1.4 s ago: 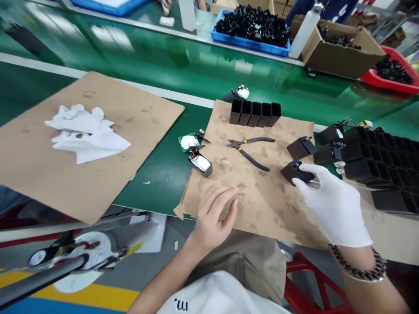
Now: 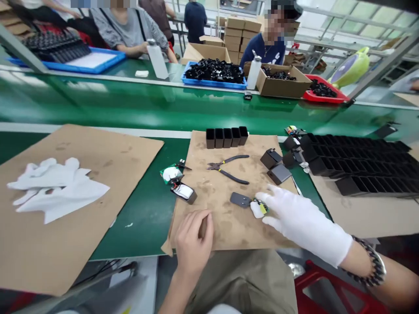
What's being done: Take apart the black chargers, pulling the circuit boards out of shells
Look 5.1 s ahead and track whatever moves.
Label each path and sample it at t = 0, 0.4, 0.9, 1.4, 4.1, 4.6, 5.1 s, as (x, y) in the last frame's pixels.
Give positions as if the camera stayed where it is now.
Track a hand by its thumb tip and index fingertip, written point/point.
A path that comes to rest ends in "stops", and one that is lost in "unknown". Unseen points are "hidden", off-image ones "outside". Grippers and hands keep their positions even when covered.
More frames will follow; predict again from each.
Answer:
circuit board with plug cap: (257, 208) (283, 208) (325, 240) (333, 225) hidden hidden (294, 236)
black charger shell: (243, 135) (243, 135) (243, 136) (273, 205) (279, 235) (278, 234) (274, 230)
left hand: (207, 217)/(212, 216) (226, 200)/(230, 201) (240, 146)/(241, 126) (278, 215)/(269, 192) (288, 256)/(284, 213) (287, 251)/(282, 213) (283, 248)/(276, 211)
right hand: (261, 216)/(257, 203) (276, 206)/(261, 192) (328, 227)/(293, 216) (334, 216)/(312, 208) unknown

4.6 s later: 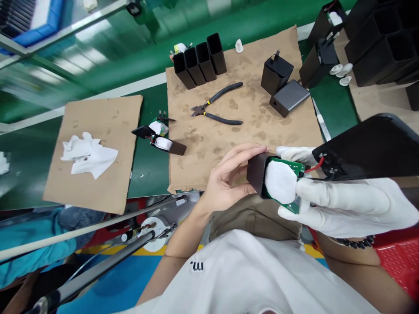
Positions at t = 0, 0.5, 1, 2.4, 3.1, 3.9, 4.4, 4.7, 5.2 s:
circuit board with plug cap: hidden (278, 176) (264, 162) hidden hidden hidden hidden hidden hidden
black charger shell: (259, 174) (259, 170) (255, 161) (234, 150) (259, 162) (270, 161) (268, 160) (269, 160) (265, 160)
circuit board with plug cap: (179, 50) (179, 50) (179, 50) (110, 41) (216, 159) stops
left hand: (265, 192)/(267, 149) (265, 188)/(263, 148) (265, 179)/(257, 144) (121, 33)/(110, 24) (275, 176)/(245, 139) (280, 175)/(278, 147) (275, 172)/(276, 146) (271, 170)/(269, 146) (267, 168)/(276, 149)

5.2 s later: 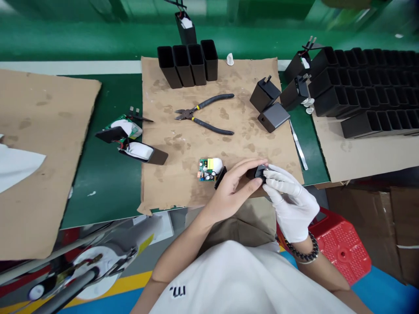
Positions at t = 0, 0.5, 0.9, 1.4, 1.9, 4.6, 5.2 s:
black charger shell: (259, 173) (265, 176) (266, 167) (265, 166) (270, 162) (264, 162) (267, 167)
left hand: (262, 180)/(270, 163) (261, 174)/(274, 166) (248, 176)/(252, 158) (254, 177)/(260, 160) (254, 177)/(269, 159) (264, 217)/(275, 192) (268, 178)/(263, 151)
right hand: (261, 188)/(265, 184) (261, 183)/(261, 172) (270, 178)/(272, 168) (264, 173)/(266, 164) (267, 169)/(265, 159) (258, 164)/(257, 145) (261, 162)/(259, 151)

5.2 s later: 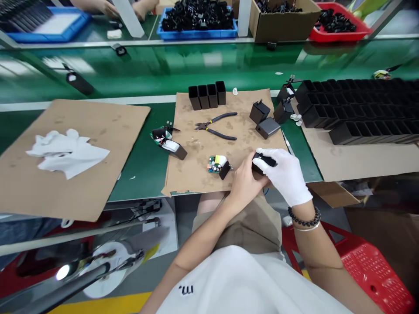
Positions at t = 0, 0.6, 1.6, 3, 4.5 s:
black charger shell: (263, 163) (260, 164) (273, 154) hidden (271, 91)
black charger shell: (221, 92) (221, 92) (221, 92) (220, 90) (238, 147)
circuit board with plug cap: (382, 75) (382, 75) (382, 75) (382, 75) (334, 77)
left hand: (265, 174)/(259, 151) (262, 172)/(259, 154) (260, 172)/(262, 154) (209, 173)/(207, 164) (246, 169)/(225, 132)
right hand: (256, 157)/(255, 150) (257, 164)/(256, 153) (272, 154)/(275, 148) (229, 93)/(213, 84) (327, 50)/(322, 54)

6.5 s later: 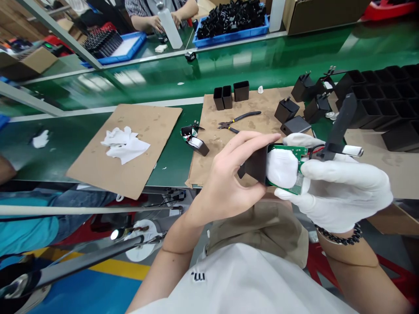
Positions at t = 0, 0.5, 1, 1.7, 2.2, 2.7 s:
black charger shell: (255, 164) (255, 163) (254, 161) (255, 163) (238, 163) (238, 164)
circuit board with plug cap: hidden (279, 169) (275, 168) (270, 167) (253, 167) (253, 167)
left hand: (272, 173)/(286, 139) (272, 175)/(289, 146) (265, 171)/(280, 146) (266, 174)/(279, 150) (249, 177)/(257, 150) (248, 179)/(255, 150)

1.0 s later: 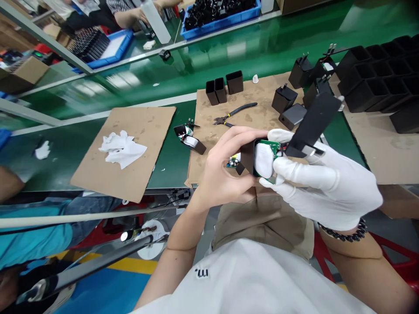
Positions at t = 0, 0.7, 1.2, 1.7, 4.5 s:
black charger shell: (249, 157) (249, 158) (233, 160) (233, 161) (241, 172)
circuit board with plug cap: (271, 163) (268, 161) (250, 162) (250, 162) (271, 177)
left hand: (261, 166)/(275, 138) (263, 169)/(274, 143) (246, 174)/(252, 144) (245, 175)/(250, 145) (263, 188)/(275, 152)

